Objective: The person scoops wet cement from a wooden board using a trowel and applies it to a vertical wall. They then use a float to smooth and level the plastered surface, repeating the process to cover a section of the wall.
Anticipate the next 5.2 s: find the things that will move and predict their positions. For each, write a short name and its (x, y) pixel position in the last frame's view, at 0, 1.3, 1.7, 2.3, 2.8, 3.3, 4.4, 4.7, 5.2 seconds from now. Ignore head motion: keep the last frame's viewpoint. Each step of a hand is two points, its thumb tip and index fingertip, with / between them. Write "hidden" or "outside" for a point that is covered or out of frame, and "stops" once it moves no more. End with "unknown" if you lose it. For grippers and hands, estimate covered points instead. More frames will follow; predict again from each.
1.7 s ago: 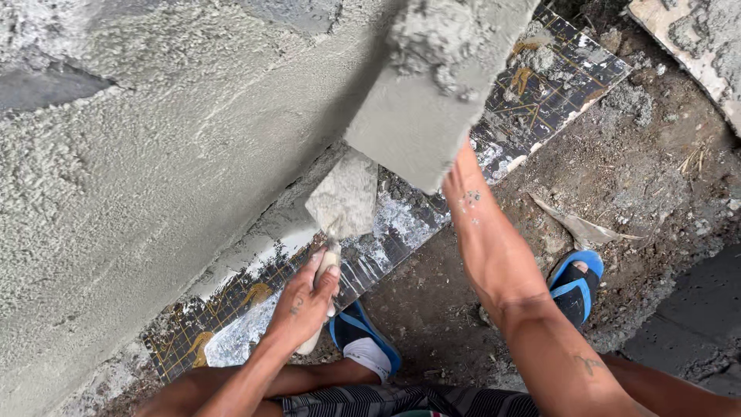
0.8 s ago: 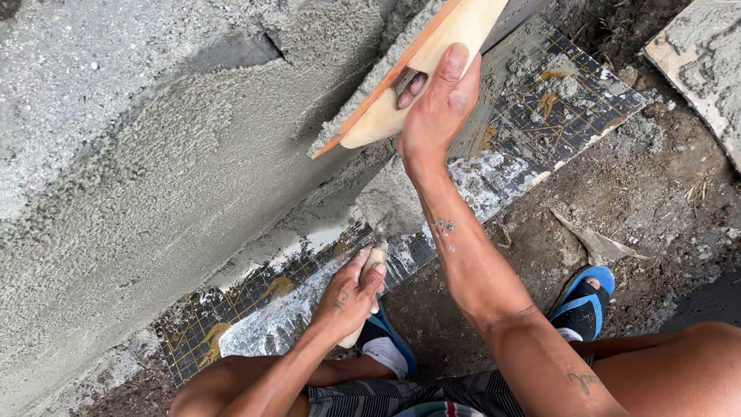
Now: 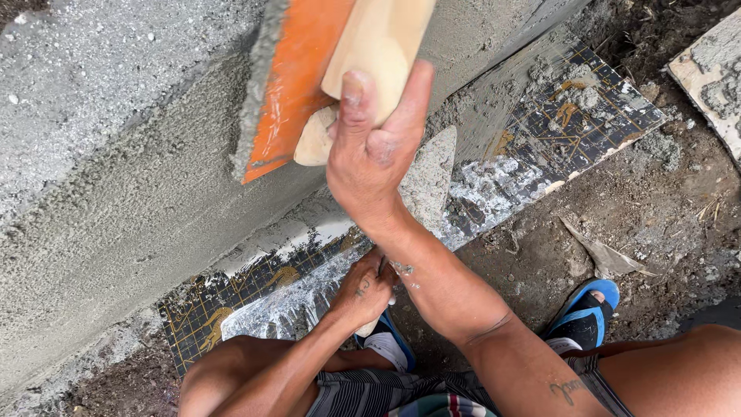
orange plastering float with wooden handle: (324, 64) (309, 98) (116, 120) (306, 84) (258, 125) (177, 86) (314, 98) (397, 124) (449, 64)
pointed metal trowel with wooden handle: (423, 197) (397, 224) (403, 222) (410, 222) (411, 222) (407, 217) (403, 222) (418, 216) (407, 234)
left hand: (392, 265)/(402, 251) (390, 288)/(384, 280) (397, 278)/(393, 268) (399, 287)/(394, 278) (399, 279)/(396, 271) (396, 273)/(395, 267) (380, 274)/(376, 277) (383, 270)/(378, 256) (394, 272)/(383, 252)
right hand: (353, 79)/(374, 70) (329, 133)/(338, 132) (176, 232)/(230, 172) (312, 144)/(333, 133) (292, 213)/(311, 169) (245, 180)/(291, 130) (344, 164)/(360, 134) (414, 173)/(420, 157) (470, 82)/(468, 79)

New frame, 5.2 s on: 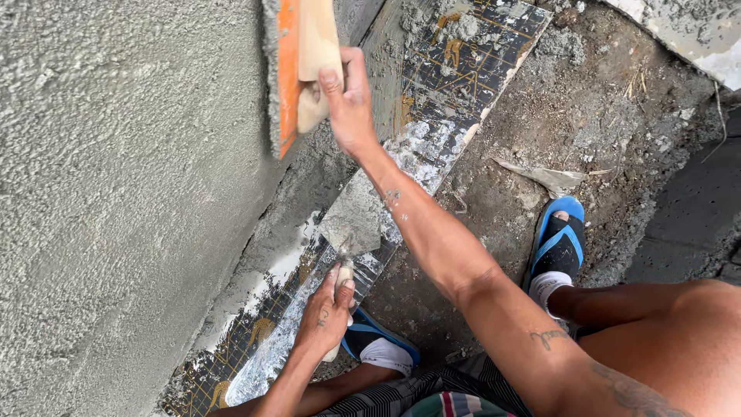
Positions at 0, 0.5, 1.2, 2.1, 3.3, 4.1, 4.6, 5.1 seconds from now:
orange plastering float with wooden handle: (295, 58) (156, 266) (709, 25) (721, 82) (366, 79) (364, 80) (353, 68) (304, 45)
pointed metal trowel with wooden handle: (351, 237) (353, 225) (509, 72) (712, 1) (304, 241) (293, 274) (306, 280) (341, 276)
left hand: (350, 283)/(337, 264) (350, 285)/(339, 261) (479, 110)/(461, 114) (679, 35)/(657, 20) (305, 339)/(285, 302) (290, 382)/(275, 344) (290, 390)/(276, 357) (314, 346)/(303, 317)
right hand: (324, 68)/(326, 63) (206, 298)/(202, 258) outside/(723, 9) (726, 85)/(701, 75) (380, 48)/(370, 64) (387, 52)/(369, 65) (381, 40)/(364, 55) (330, 23)/(327, 40)

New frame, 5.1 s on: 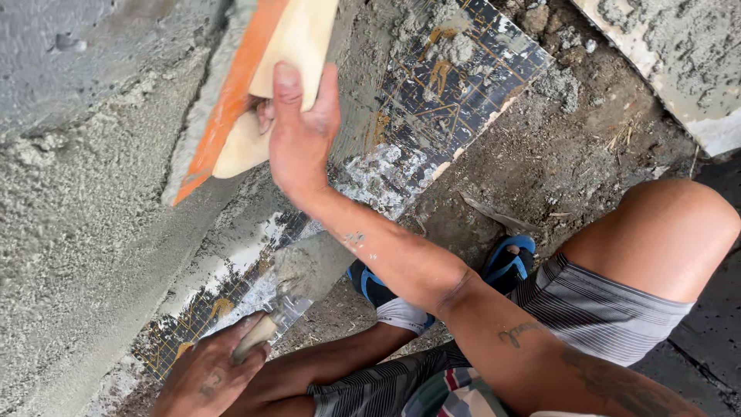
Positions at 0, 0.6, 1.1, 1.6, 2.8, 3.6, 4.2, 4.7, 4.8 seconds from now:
orange plastering float with wooden handle: (255, 87) (373, 89) (318, 91) (32, 186) (682, 80) (495, 65) (354, 50) (335, 43) (330, 42)
pointed metal trowel with wooden handle: (295, 284) (365, 262) (361, 265) (376, 234) outside (329, 168) (320, 246) (333, 244) (333, 243)
left hand: (260, 355)/(254, 319) (327, 293)/(325, 272) (333, 288)/(335, 266) (338, 271)/(326, 262) outside (315, 245)/(295, 231) (302, 308)/(282, 279) (312, 306)/(297, 289) (314, 305)/(297, 286)
right hand: (285, 70)/(286, 74) (392, 81)/(379, 86) (345, 77)/(331, 81) (99, 282)/(144, 222) (727, 82)/(685, 56) (509, 48)/(465, 43) (377, 22)/(357, 28) (366, 30)/(350, 31) (363, 34)/(345, 33)

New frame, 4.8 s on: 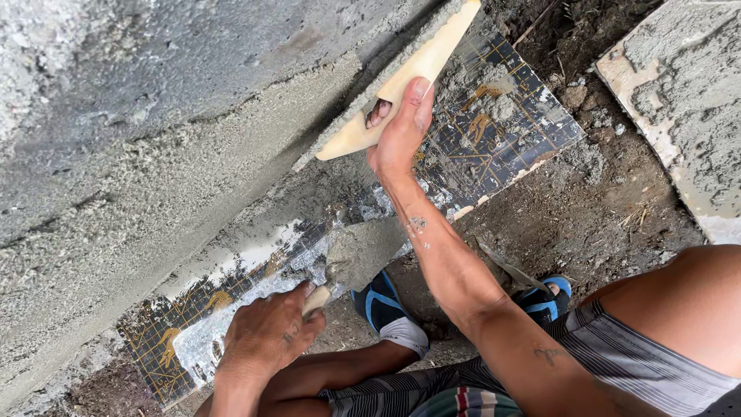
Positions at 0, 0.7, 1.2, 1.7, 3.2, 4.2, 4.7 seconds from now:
orange plastering float with wooden handle: (391, 83) (393, 122) (394, 80) (262, 86) outside (636, 165) (474, 107)
pointed metal trowel with wooden handle: (350, 262) (343, 260) (352, 259) (367, 246) (582, 140) (633, 152) (311, 238)
left hand: (321, 318)/(306, 297) (316, 312)/(304, 284) (316, 314)/(305, 296) (316, 312)/(307, 282) (541, 147)/(530, 124) (550, 202)/(582, 170) (284, 298)/(272, 286)
right hand: (423, 83)/(405, 78) (405, 168)/(417, 137) (428, 66)/(410, 68) (307, 163)/(314, 141) outside (640, 156)/(609, 130) (487, 84)/(460, 73)

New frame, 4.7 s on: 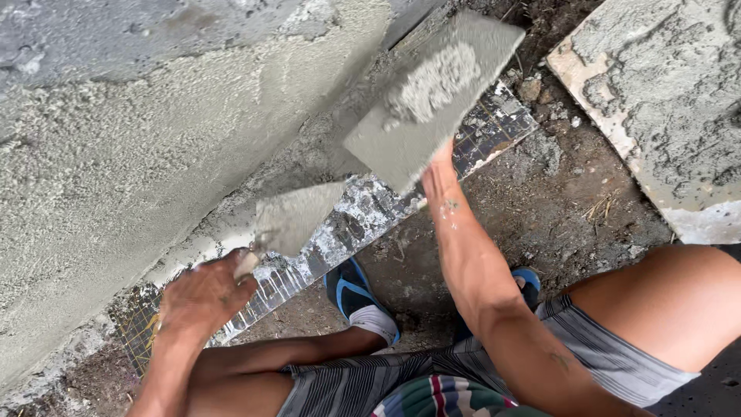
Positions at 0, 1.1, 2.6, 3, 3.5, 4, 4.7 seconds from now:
orange plastering float with wooden handle: (434, 102) (259, 67) (271, 74) (134, 131) (367, 59) (249, 106) (514, 128)
pointed metal trowel with wooden handle: (280, 226) (319, 218) (317, 245) (337, 227) (325, 245) (343, 233) (370, 194)
left hand: (249, 281)/(242, 271) (280, 262)/(272, 235) (303, 275)/(293, 259) (304, 269)/(294, 250) (297, 283)/(284, 268) (305, 284)/(291, 267) (337, 221)/(324, 197)
right hand: (443, 79)/(421, 70) (271, 58)/(290, 56) (279, 80)/(305, 65) (157, 182)/(197, 161) (384, 47)/(390, 39) (237, 137)/(266, 126) (522, 135)/(504, 112)

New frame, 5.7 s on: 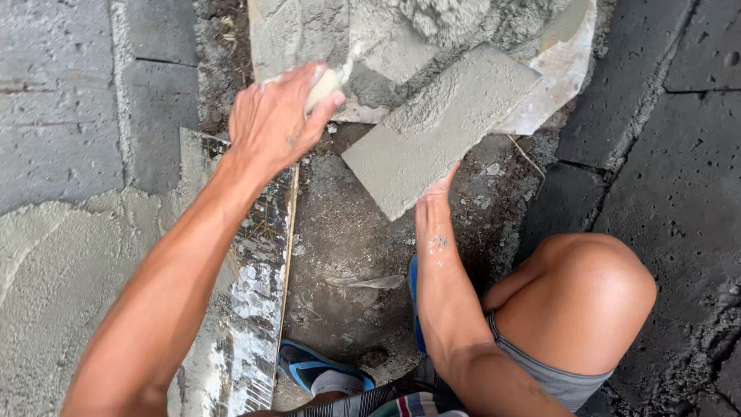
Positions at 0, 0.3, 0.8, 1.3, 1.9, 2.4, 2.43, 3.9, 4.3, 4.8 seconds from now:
orange plastering float with wooden handle: (442, 130) (397, 125) (285, 206) (97, 186) outside (163, 260) (183, 253) (414, 160) (411, 87) (370, 111)
pointed metal trowel with wooden handle: (368, 56) (321, 147) (192, 267) (240, 306) (247, 271) (252, 236) (250, 226) outside (339, 67) (204, 159)
left hand: (344, 93)/(327, 62) (287, 227)/(282, 189) (213, 351)/(185, 326) (252, 359)/(251, 353) (255, 344)/(258, 337) (255, 334)/(248, 322) (254, 334)/(246, 321) outside (302, 165)/(299, 118) (221, 262)/(192, 228)
right hand: (469, 133)/(433, 111) (407, 131)/(368, 122) (292, 199)/(270, 204) (75, 165)/(95, 157) outside (170, 257)/(162, 251) (185, 243)/(176, 240) (445, 146)/(414, 131) (424, 80)/(393, 72) (361, 108)/(338, 101)

